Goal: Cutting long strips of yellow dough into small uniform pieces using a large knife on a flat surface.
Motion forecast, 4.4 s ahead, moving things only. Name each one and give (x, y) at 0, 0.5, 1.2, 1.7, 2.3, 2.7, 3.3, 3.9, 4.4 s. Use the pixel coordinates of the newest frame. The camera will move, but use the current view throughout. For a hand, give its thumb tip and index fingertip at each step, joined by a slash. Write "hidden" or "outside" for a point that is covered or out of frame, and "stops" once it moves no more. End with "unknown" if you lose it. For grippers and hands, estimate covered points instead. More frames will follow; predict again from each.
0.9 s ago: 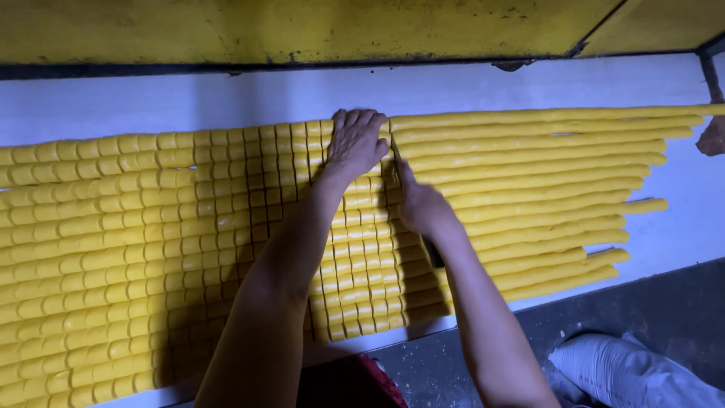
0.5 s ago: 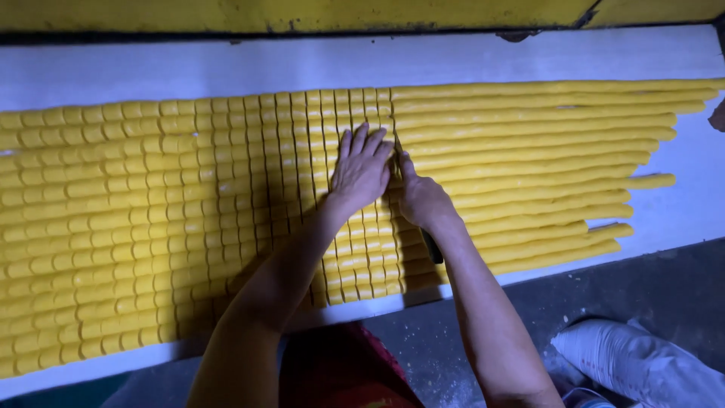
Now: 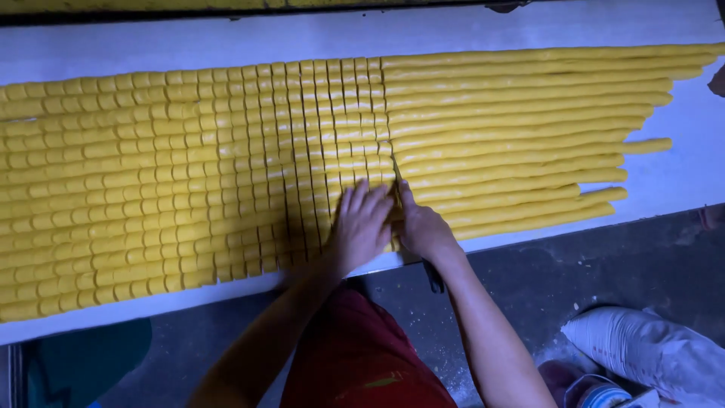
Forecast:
large knife with black handle: (413, 223) (442, 328) (415, 122) (410, 111) (418, 151) (429, 223) (454, 325) (426, 115) (424, 107)
left hand: (388, 226)/(392, 200) (397, 241)/(395, 223) (389, 167)/(387, 153) (389, 84)/(388, 54) (395, 112)/(395, 93) (394, 137)/(394, 115) (406, 240)/(407, 224) (407, 183)/(404, 161) (406, 80)/(405, 56)
right hand: (403, 234)/(404, 186) (438, 342)/(430, 291) (402, 135)/(414, 89) (400, 116)/(404, 77) (408, 156)/(409, 120) (419, 232)/(417, 188) (448, 334)/(441, 285) (415, 126)/(426, 81) (414, 113)/(418, 75)

